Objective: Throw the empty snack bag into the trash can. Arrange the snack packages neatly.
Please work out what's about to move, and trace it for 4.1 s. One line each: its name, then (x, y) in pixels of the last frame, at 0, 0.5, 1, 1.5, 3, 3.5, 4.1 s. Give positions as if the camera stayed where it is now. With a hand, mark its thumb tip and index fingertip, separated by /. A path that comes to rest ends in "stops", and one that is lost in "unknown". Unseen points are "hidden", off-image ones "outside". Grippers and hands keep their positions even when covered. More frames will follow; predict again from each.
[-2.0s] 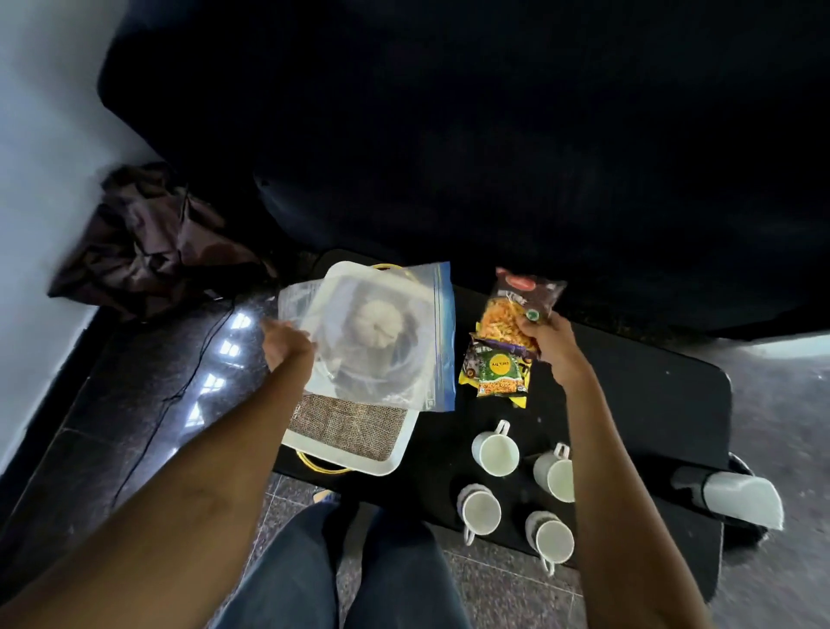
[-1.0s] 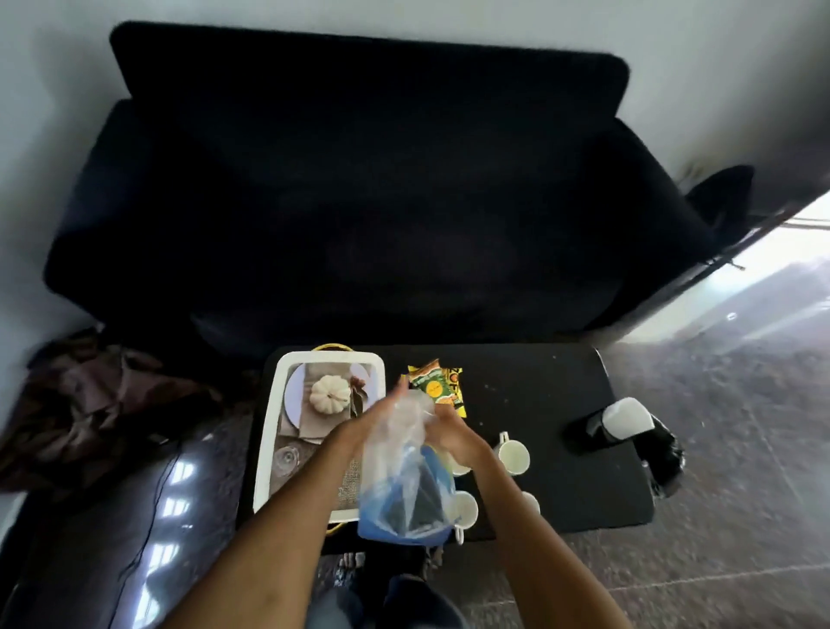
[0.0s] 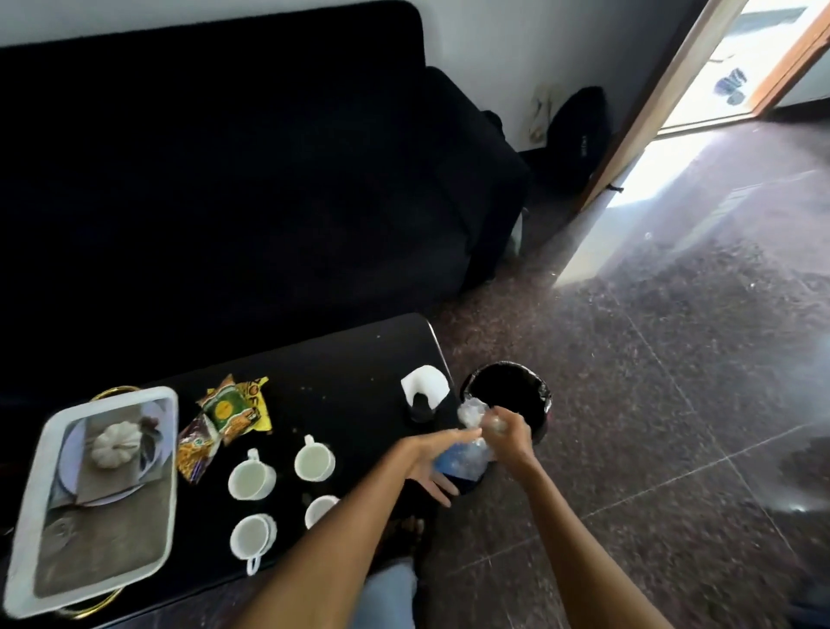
clear zip bag with blue seal: (468, 444) (533, 377) (524, 368) (521, 380) hidden hidden hidden
brown mixture snack packet: (197, 447) (197, 447) (197, 447) (197, 447) (197, 447) (182, 448) (169, 429)
left hand: (482, 439)/(467, 448) (533, 387)/(515, 377) (503, 380)/(505, 382) (511, 395)/(514, 397) (160, 511)/(167, 500) (146, 465)/(145, 471) (160, 408)/(158, 414)
right hand: (482, 427)/(481, 426) (524, 393)/(534, 366) (527, 383)/(531, 350) (544, 383)/(536, 375) (195, 454)/(216, 444) (188, 465)/(187, 461) (201, 417)/(234, 391)

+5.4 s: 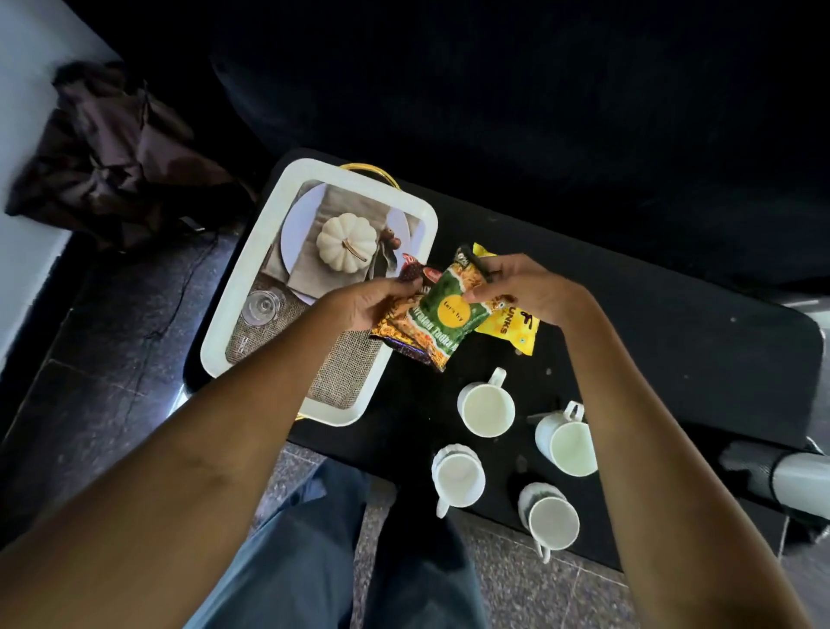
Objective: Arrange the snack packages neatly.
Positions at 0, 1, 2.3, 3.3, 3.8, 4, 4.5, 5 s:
brown mixture snack packet: (405, 318) (422, 319) (433, 314) (527, 352) (490, 296) (468, 298) (483, 316) (592, 313)
green snack packet: (447, 311) (392, 307) (400, 318) (537, 303) (595, 332) (572, 325) (584, 312) (581, 362)
yellow soya chunks packet: (508, 315) (499, 296) (490, 278) (486, 292) stops
left hand: (421, 288)/(423, 298) (403, 292)/(396, 293) (410, 311)/(412, 311) (523, 259)/(535, 279) (491, 277)/(465, 271) (467, 277)/(444, 273) (484, 297)/(465, 287) (612, 284)/(585, 278)
right hand: (465, 303)/(456, 282) (512, 301)/(556, 313) (458, 281)/(474, 245) (544, 293)/(548, 292) (605, 320)/(612, 327) (578, 315)/(600, 315) (539, 328)/(562, 291) (606, 314)/(618, 302)

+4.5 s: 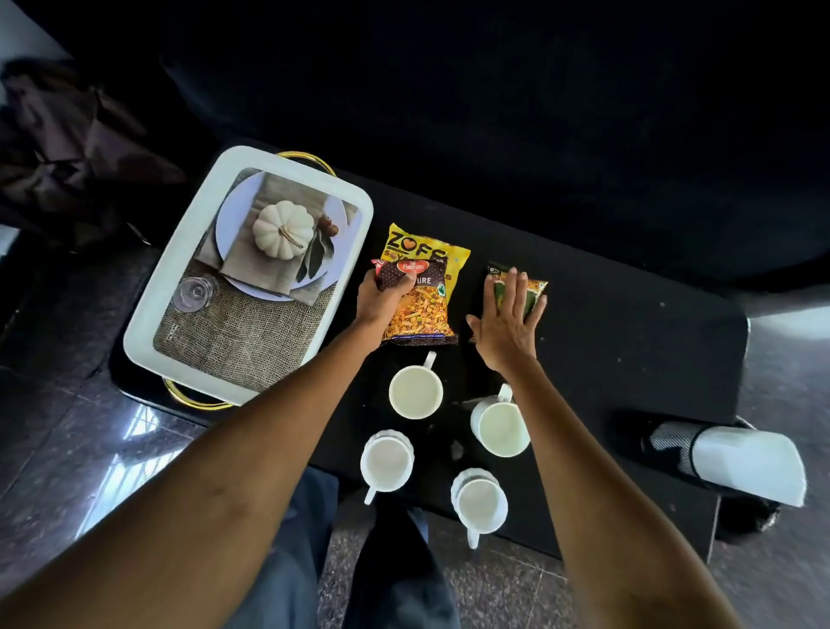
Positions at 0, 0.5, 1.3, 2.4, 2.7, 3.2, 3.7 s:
brown mixture snack packet: (416, 301) (517, 293) (610, 346) stops
green snack packet: (515, 296) (508, 343) (521, 306) (516, 306) stops
left hand: (413, 279)/(399, 272) (529, 261)/(509, 259) (537, 340)/(534, 285) (538, 340)/(533, 284) (506, 345)/(480, 290) (422, 420)/(430, 352) (411, 483)/(383, 394)
right hand: (471, 312)/(494, 276) (528, 292)/(544, 283) (587, 352)/(610, 317) (581, 339)/(612, 308) (574, 370)/(595, 348) (478, 440)/(523, 394) (476, 478)/(554, 478)

